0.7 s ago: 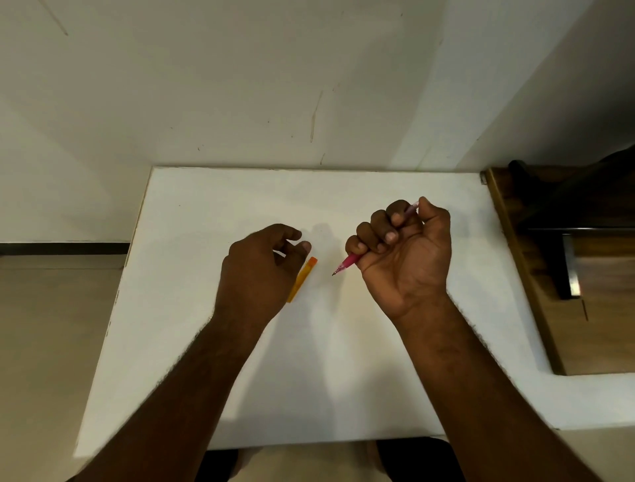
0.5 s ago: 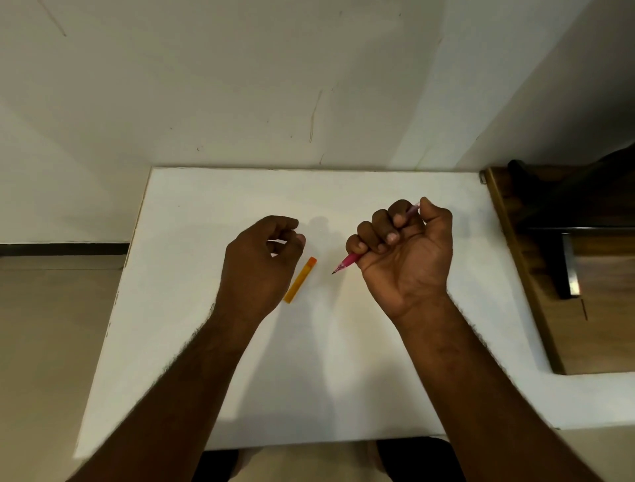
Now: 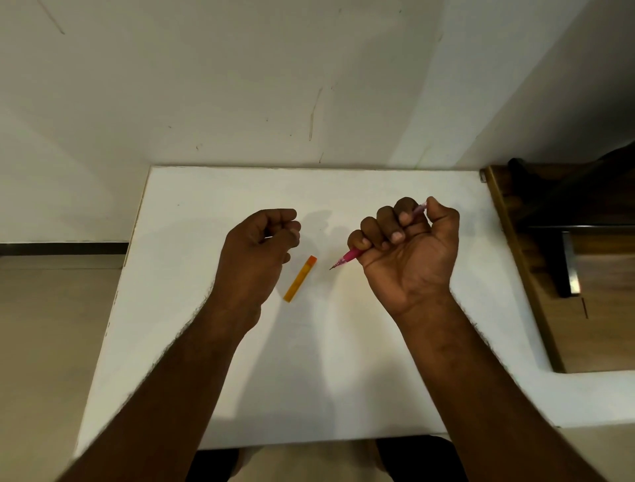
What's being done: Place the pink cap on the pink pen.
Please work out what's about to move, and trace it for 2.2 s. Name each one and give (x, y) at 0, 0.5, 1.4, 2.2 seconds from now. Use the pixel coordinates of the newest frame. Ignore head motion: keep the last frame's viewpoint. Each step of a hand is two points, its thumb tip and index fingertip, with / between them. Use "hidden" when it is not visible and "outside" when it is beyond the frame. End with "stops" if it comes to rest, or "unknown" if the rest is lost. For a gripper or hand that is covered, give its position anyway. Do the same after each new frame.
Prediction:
pink pen: (380, 236) (381, 235) (382, 238) (349, 242)
left hand: (289, 234)/(293, 215) (313, 253)/(301, 216) (334, 270)/(314, 218) (309, 275)/(300, 259)
right hand: (419, 200)/(403, 224) (422, 200)/(407, 221) (419, 205)/(408, 224) (352, 225)/(345, 215)

